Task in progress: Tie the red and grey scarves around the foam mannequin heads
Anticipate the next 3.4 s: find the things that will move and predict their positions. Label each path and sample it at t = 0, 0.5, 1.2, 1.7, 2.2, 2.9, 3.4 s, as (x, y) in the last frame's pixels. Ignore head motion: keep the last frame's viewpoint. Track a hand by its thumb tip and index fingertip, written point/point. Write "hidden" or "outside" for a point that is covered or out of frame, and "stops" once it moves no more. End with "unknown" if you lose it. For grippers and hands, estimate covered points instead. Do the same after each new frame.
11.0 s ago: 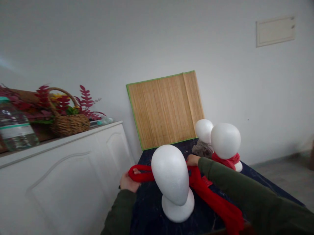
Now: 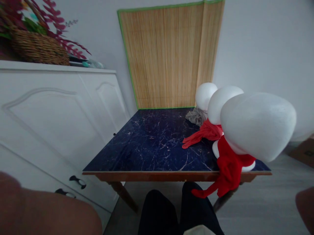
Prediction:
white foam mannequin head: (256, 127) (256, 127) (249, 127) (282, 113) (259, 92) (275, 102) (283, 115)
bright red scarf: (230, 166) (230, 166) (229, 163) (228, 157) (216, 175) (232, 180) (253, 190)

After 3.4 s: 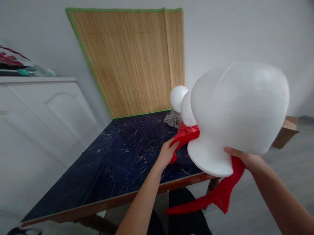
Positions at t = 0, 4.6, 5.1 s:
white foam mannequin head: (186, 111) (194, 109) (181, 104)
white foam mannequin head: (238, 113) (93, 118) (93, 118)
coral pink scarf: (187, 129) (189, 133) (178, 133)
bright red scarf: (226, 188) (106, 174) (106, 174)
left hand: (180, 141)/(181, 142) (185, 130)/(179, 125) (180, 133)/(171, 126)
right hand: (223, 146)/(224, 133) (198, 126)/(203, 118) (183, 126)/(187, 114)

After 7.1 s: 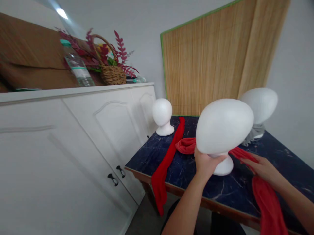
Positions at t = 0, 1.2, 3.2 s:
white foam mannequin head: (224, 129) (146, 124) (149, 128)
coral pink scarf: (243, 157) (238, 154) (171, 150)
left hand: (226, 156)/(210, 139) (156, 137)/(149, 134) (155, 142)/(152, 136)
right hand: (240, 158)/(238, 157) (242, 160)/(242, 157) (161, 128)/(167, 118)

